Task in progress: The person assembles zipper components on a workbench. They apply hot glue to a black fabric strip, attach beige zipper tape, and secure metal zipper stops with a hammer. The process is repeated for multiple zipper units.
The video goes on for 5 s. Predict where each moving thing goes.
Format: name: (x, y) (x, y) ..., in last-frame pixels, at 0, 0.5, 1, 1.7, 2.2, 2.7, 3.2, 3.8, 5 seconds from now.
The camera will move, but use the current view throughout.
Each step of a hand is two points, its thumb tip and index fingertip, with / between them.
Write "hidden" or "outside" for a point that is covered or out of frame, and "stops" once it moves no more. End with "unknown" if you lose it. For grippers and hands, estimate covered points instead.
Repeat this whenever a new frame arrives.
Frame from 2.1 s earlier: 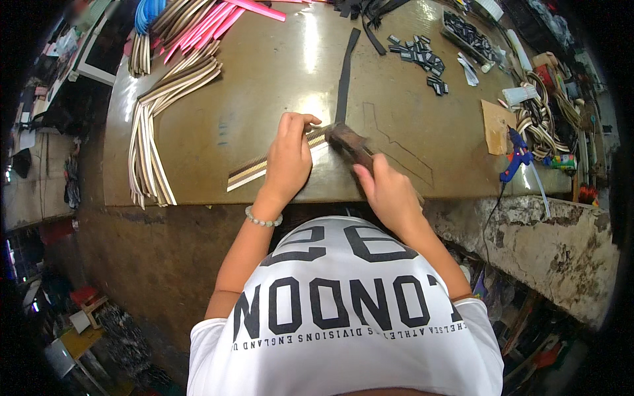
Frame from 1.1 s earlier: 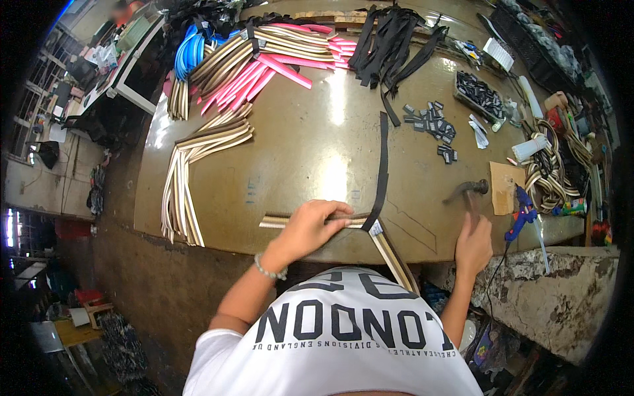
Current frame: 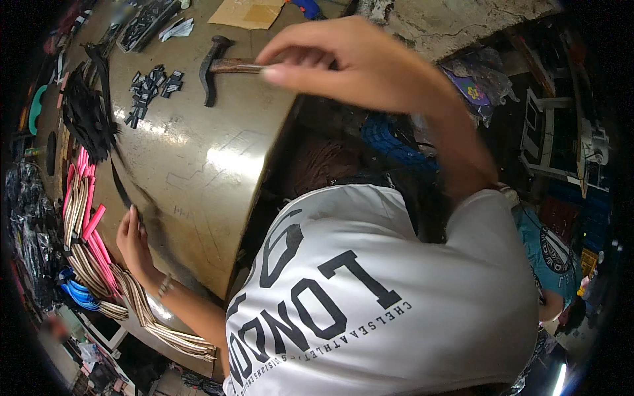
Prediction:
blue hot glue gun: (309, 8) (309, 8) (309, 8) (309, 8) (147, 147) (166, 187) (157, 201) outside (237, 10)
black fabric strip: (121, 186) (166, 209) (174, 211) (153, 230) stops
beige striped V-shaped tape: hidden hidden hidden hidden hidden hidden hidden (152, 319) (175, 214)
left hand: (132, 207)/(137, 208) (213, 236)/(211, 239) (233, 235)/(219, 229) (252, 241)/(236, 235) (250, 241)/(236, 235) (253, 240)/(238, 235) (249, 242)/(234, 237) (149, 324)/(152, 332) (173, 223)/(177, 227)
right hand: (267, 93)/(260, 67) (134, 182)/(140, 170) (124, 170)/(123, 160) outside (171, 140)/(153, 100) (183, 185)/(163, 164) (174, 180)/(150, 180) (308, 8)/(334, 5) (180, 206)/(175, 194)

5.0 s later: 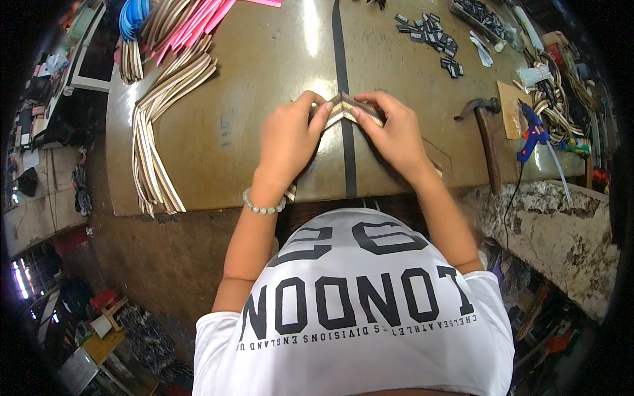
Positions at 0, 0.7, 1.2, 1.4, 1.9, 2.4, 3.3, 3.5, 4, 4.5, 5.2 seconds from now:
blue hot glue gun: (533, 131) (533, 131) (537, 122) (454, 95) (402, 88) (445, 122) (540, 143) stops
black fabric strip: (343, 87) (343, 87) (343, 87) (343, 87) (343, 87) (343, 87) (343, 87) (343, 87) (343, 87) (356, 104) (356, 91)
beige striped V-shaped tape: (342, 105) (356, 115) (362, 119) (362, 119) (362, 119) (362, 119) (362, 119) (362, 119) (362, 119) (360, 129) (357, 136)
small black tag: hidden hidden hidden hidden hidden hidden hidden (426, 59) (361, 132) stops
left hand: (330, 106)/(319, 109) (338, 112)/(339, 105) (344, 114)/(347, 105) (341, 113)/(338, 107) (342, 113)/(339, 109) (342, 112)/(337, 105) (320, 167)/(332, 139) (341, 135)/(344, 116) (336, 199)/(351, 170) (346, 152)/(343, 140) (352, 138)/(341, 129)
right hand: (358, 110)/(362, 98) (364, 119)/(359, 105) (524, 114)/(532, 117) (458, 104)/(463, 86) (393, 97)/(414, 73) (459, 135)/(457, 120) (419, 36)/(412, 28) (431, 64)/(430, 56) (367, 135)/(367, 123) (364, 133)/(362, 121) (351, 123)/(357, 112)

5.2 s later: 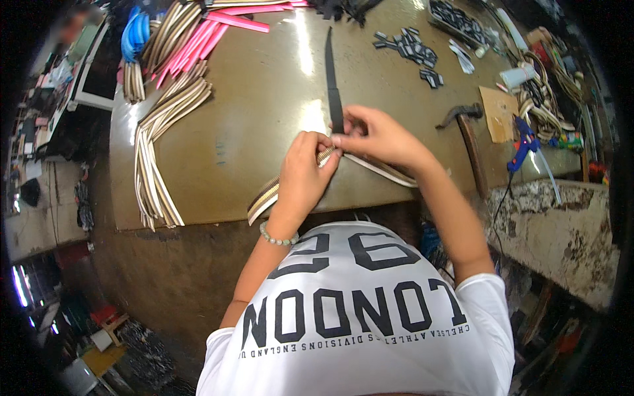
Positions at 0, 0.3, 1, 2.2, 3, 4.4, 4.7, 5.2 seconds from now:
claw hammer with wooden handle: (470, 142) (470, 142) (470, 142) (446, 134) (478, 141) stops
black fabric strip: (336, 109) (334, 108) (329, 111) (328, 109) (352, 103) (346, 165) (361, 170) (344, 168)
beige striped V-shaped tape: (336, 150) (342, 147) (337, 148) (337, 148) (341, 133) (344, 138) (346, 135) (341, 133)
left hand: (337, 154)/(326, 146) (338, 155)/(335, 139) (337, 152)/(331, 132) (326, 164)/(320, 151) (334, 139)/(326, 131) (335, 138)/(338, 128) (298, 160)/(276, 163) (330, 151)/(342, 134)
right hand: (335, 139)/(341, 129) (332, 111)/(334, 104) (372, 161)/(351, 144) (443, 148)/(454, 143) (339, 135)/(345, 141) (367, 189)/(351, 186) (363, 142)/(355, 131) (349, 207)/(359, 200)

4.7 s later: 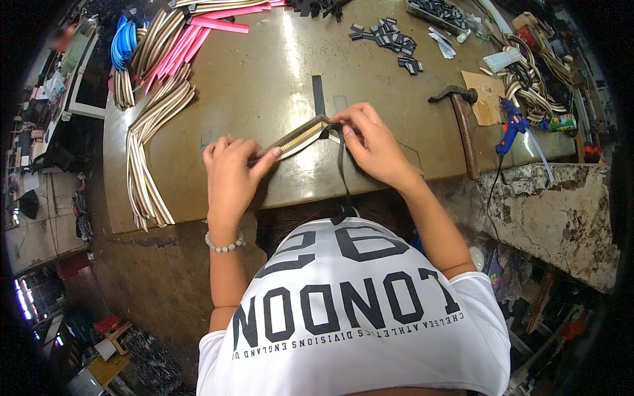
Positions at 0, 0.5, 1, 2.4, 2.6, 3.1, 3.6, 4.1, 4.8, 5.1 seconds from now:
blue hot glue gun: (513, 122) (513, 122) (516, 122) (374, 144) (463, 95) (504, 120) stops
black fabric strip: (341, 158) (324, 157) stops
black and white label: hidden hidden hidden hidden hidden hidden hidden (307, 137) (369, 208) (328, 158)
black and white label: hidden hidden hidden hidden hidden hidden hidden (299, 133) (245, 130) (293, 142)
left hand: (279, 153)/(259, 157) (311, 142)/(322, 125) (324, 141)/(321, 121) (309, 145)/(314, 131) (308, 146)/(312, 133) outside outside (298, 141)/(302, 127) (244, 124)/(248, 137) (303, 144)/(333, 148)
right hand: (343, 131)/(334, 122) (333, 196)/(343, 189) (512, 120)/(523, 125) (375, 153)/(383, 135) (466, 108)/(464, 111) (475, 71)/(479, 70) (446, 32)/(446, 27) (328, 144)/(321, 133) (349, 201)/(344, 196) (313, 149)/(311, 143)

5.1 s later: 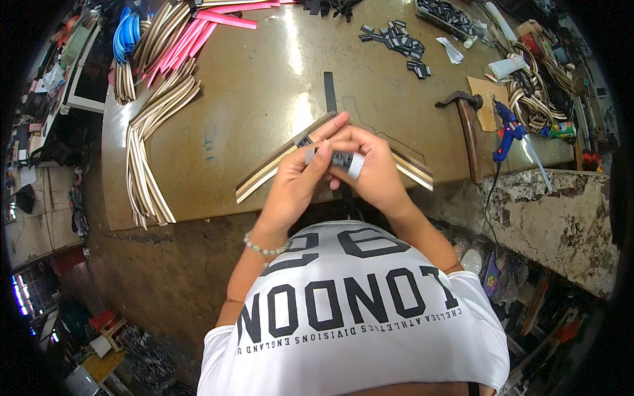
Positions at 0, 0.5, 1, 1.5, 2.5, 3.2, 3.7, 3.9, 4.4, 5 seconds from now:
claw hammer with wooden handle: (469, 130) (469, 130) (469, 130) (469, 130) (469, 130) (469, 130) (469, 130) (469, 130) (463, 127) (378, 157)
black fabric strip: (332, 104) (332, 104) (332, 104) (332, 104) (332, 104) (340, 147) (345, 136) (345, 135) (327, 94) (327, 94)
beige striped V-shaped tape: (331, 119) (331, 119) (331, 119) (331, 119) (331, 119) (333, 140) stops
black and white label: (339, 159) (332, 143) (333, 155) (335, 156) (325, 127) (327, 138) stops
black and white label: (304, 143) (281, 151) (280, 153) (288, 155) (285, 118) (295, 129) (297, 129) (306, 128) hidden hidden
left hand: (315, 145)/(344, 150) (288, 134)/(316, 133) (321, 151)/(320, 149) (325, 154)/(326, 149) (322, 127)/(311, 124) (325, 142)/(321, 136) (328, 141)/(322, 135) (335, 139)/(328, 126) (333, 136)/(331, 120) (310, 149)/(305, 137)
right hand: (323, 151)/(321, 144) (342, 142)/(335, 136) (341, 157)/(336, 146) (343, 157)/(337, 152) (329, 123)/(341, 124) (342, 131)/(336, 120) (338, 121)/(334, 114) (335, 118)/(335, 110) (456, 125)/(473, 117) (368, 163)/(377, 140)

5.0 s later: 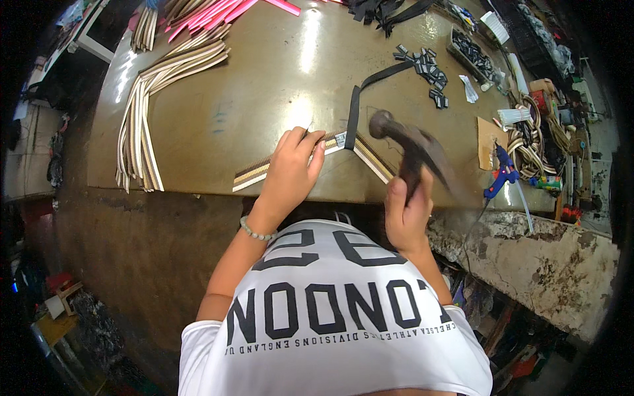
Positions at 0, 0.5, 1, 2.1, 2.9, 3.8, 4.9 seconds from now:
claw hammer with wooden handle: (411, 170) (472, 151) (476, 131) stops
blue hot glue gun: (504, 171) (504, 171) (504, 171) (504, 171) (504, 171) (396, 126) (507, 151)
black fabric strip: (356, 97) (367, 91) hidden hidden hidden hidden hidden
beige striped V-shaped tape: (350, 141) (364, 140) outside hidden hidden hidden hidden
black and white label: (341, 141) (356, 142) hidden hidden hidden hidden hidden
black and white label: hidden hidden hidden (303, 174) (303, 161) (305, 166) hidden
black fabric strip: hidden hidden hidden (358, 115) (340, 110) stops
left hand: (324, 146)/(322, 134) (343, 138)/(338, 133) outside (322, 188)/(315, 188) (326, 180)/(330, 158) (327, 186)/(332, 164) (178, 103)/(171, 99)
right hand: (382, 173)/(393, 154) (460, 152)/(467, 153) (468, 161)/(472, 160) (372, 64)/(366, 68) (449, 140)/(446, 146) (388, 135)/(401, 126) (505, 148)/(503, 158)

